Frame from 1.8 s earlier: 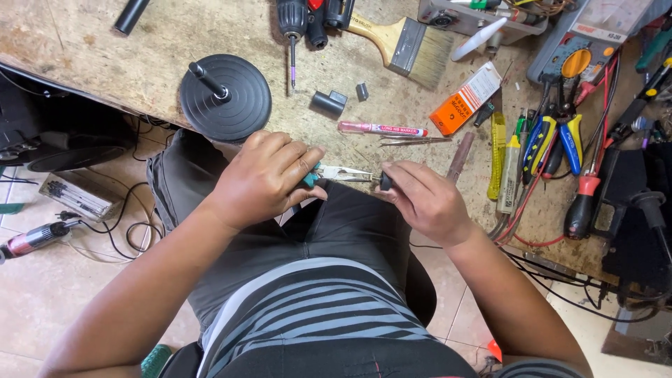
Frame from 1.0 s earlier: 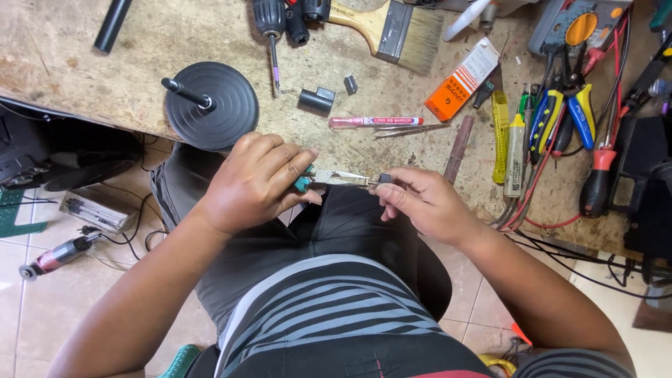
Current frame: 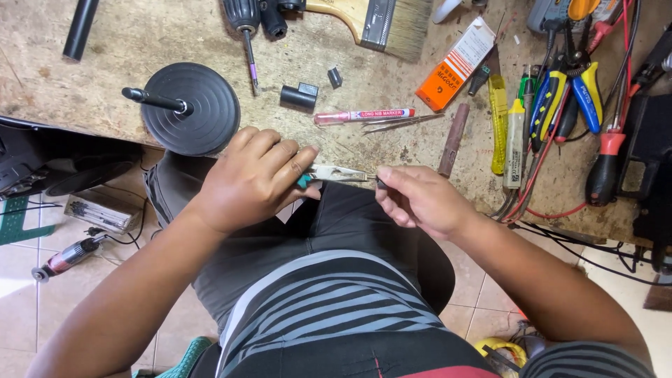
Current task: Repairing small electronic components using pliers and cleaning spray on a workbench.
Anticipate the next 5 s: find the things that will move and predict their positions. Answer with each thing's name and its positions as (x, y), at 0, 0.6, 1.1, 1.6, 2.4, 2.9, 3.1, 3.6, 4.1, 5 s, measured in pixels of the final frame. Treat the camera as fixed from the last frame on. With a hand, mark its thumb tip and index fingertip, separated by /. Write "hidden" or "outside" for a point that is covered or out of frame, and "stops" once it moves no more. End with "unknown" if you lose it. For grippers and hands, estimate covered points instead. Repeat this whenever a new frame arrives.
teal-handled needle-nose pliers: (319, 172) (329, 174) (329, 180) (325, 176) (324, 181) (334, 173) (351, 176) (332, 166) (322, 170) (311, 168)
small black knob with metal screw: (381, 181) (394, 184) (398, 183) (391, 183) (393, 189) (397, 178) (413, 177) (404, 164) (393, 175) (385, 172)
left hand: (320, 190)/(316, 150) (327, 188)/(328, 147) (317, 200)/(319, 153) (296, 168)/(305, 150) (298, 175)/(306, 154) (304, 155)/(311, 151) (328, 149)/(323, 162) (304, 188)/(306, 159) (294, 190)/(301, 159) (286, 186)/(302, 153)
right hand: (383, 173)/(382, 188) (391, 168)/(402, 206) (388, 193)/(385, 157) (384, 193)/(385, 160) (386, 195)/(383, 182) (399, 175)/(392, 193) (401, 189)/(403, 175) (397, 179)/(399, 156) (398, 177)/(392, 170) (382, 187)/(372, 182)

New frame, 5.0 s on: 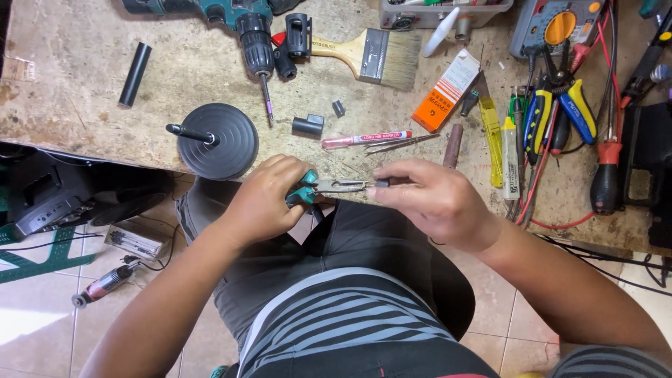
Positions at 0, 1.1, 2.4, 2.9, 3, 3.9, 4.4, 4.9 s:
teal-handled needle-nose pliers: (320, 187) (308, 190) (301, 59) (311, 78) (311, 82) (319, 98) (325, 110) (337, 126)
small black knob with metal screw: (381, 184) (386, 192) (395, 101) (394, 90) (393, 89) (390, 107) (405, 122) (412, 139)
left hand: (298, 203)/(312, 173) (322, 193)/(318, 172) (326, 60)/(314, 41) (327, 79)/(312, 61) (327, 83)/(312, 65) (298, 86)/(306, 73) (287, 81)/(305, 73) (302, 102)/(317, 98)
right hand: (380, 197)/(370, 192) (385, 205)/(395, 184) (390, 111)/(398, 92) (388, 103)/(394, 84) (387, 103)/(393, 83) (391, 117)/(384, 109) (405, 130)/(412, 111) (419, 120)/(408, 156)

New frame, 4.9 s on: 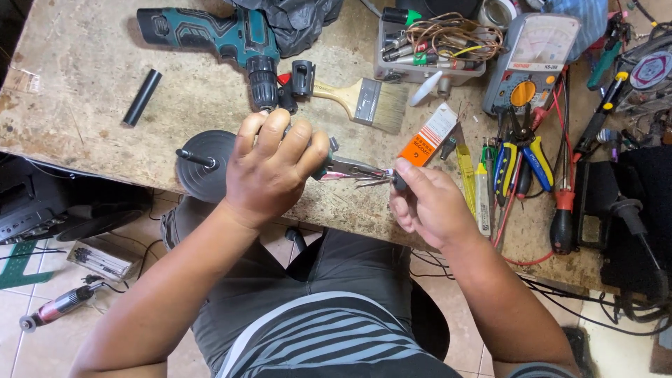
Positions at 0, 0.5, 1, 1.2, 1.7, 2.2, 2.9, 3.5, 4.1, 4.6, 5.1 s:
teal-handled needle-nose pliers: (333, 164) (336, 181) (336, 186) (334, 187) (331, 191) (333, 192) (335, 199) (338, 200) (333, 200) (332, 198) (332, 216)
small black knob with metal screw: (397, 178) (396, 198) (396, 203) (397, 200) (390, 204) (390, 210) (395, 212) (401, 213) (389, 211) (388, 212) (388, 230)
left hand: (303, 141)/(316, 137) (310, 155)/(319, 154) (306, 163)/(316, 163) (304, 181)/(312, 171) (303, 184)/(308, 176) (305, 178)/(314, 177) (303, 198)/(314, 186) (308, 208)/(317, 190) (302, 202)/(314, 187) (297, 203)/(312, 185) (303, 216)/(319, 196)
right hand: (404, 162)/(392, 193) (395, 182)/(394, 211) (395, 186)/(400, 218) (395, 197)/(391, 215) (389, 202)/(390, 213) (388, 197)/(391, 216) (398, 207)/(394, 224) (393, 228)/(392, 199) (389, 202)/(390, 220) (387, 206)/(396, 226) (385, 232)/(397, 250)

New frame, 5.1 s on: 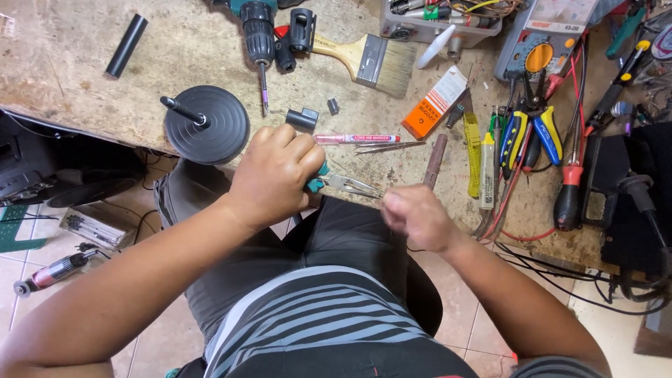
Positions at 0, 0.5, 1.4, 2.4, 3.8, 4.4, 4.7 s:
teal-handled needle-nose pliers: (330, 181) (328, 175) (316, 186) (317, 185) (308, 185) stops
small black knob with metal screw: (387, 198) (386, 191) (372, 206) (378, 203) (365, 199) (367, 200) (368, 205)
left hand: (300, 180)/(316, 159) (293, 177)/(312, 153) (288, 168)/(298, 164) (289, 178)/(297, 168) (279, 180)/(287, 168) (286, 181)/(289, 173) (287, 180)/(293, 173)
right hand: (385, 200)/(396, 220) (376, 202)/(384, 179) (374, 190)/(378, 221) (371, 202)/(374, 205) (361, 209)/(363, 195) (362, 205)/(364, 203) (368, 200)/(371, 215)

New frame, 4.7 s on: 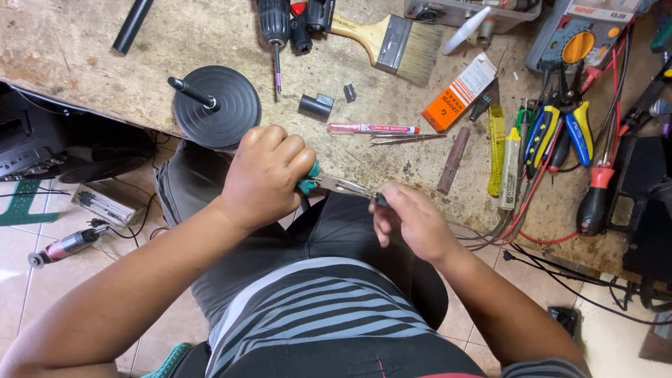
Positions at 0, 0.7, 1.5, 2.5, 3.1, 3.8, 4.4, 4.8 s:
left hand: (296, 170)/(303, 163) (298, 172)/(310, 161) (294, 191)/(306, 172) (291, 192)/(303, 171) (288, 188)/(303, 172) (289, 192)/(302, 174) (287, 192)/(303, 173) (288, 186)/(303, 171)
right hand: (381, 194)/(382, 210) (384, 192)/(385, 215) (372, 209)/(374, 207) (381, 199)/(370, 199) (377, 199)/(375, 193) (376, 202)/(374, 191) (376, 193)/(371, 203) (373, 201)/(372, 189)

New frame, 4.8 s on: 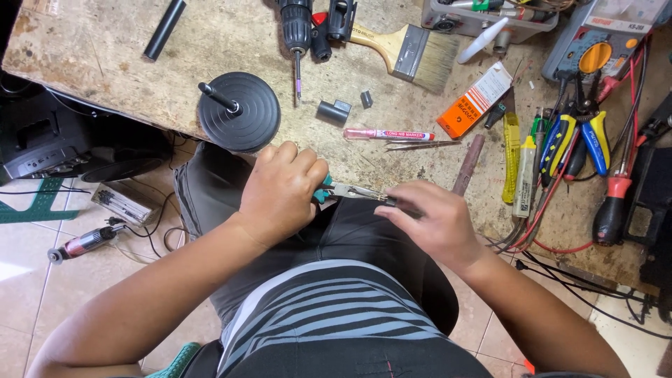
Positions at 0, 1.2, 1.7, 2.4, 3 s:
teal-handled needle-nose pliers: (337, 189) (333, 188) (333, 188) (332, 184) (261, 203)
small black knob with metal screw: (392, 201) (388, 197) (383, 194) (388, 194) (360, 104)
left hand: (300, 189)/(315, 174) (299, 185)/(310, 174) (299, 189)/(310, 175) (301, 181)/(309, 170) (242, 214)/(246, 195)
right hand: (384, 205)/(384, 193) (384, 205)/(386, 189) (383, 207)/(379, 193) (385, 201)/(384, 186) (349, 141)/(361, 110)

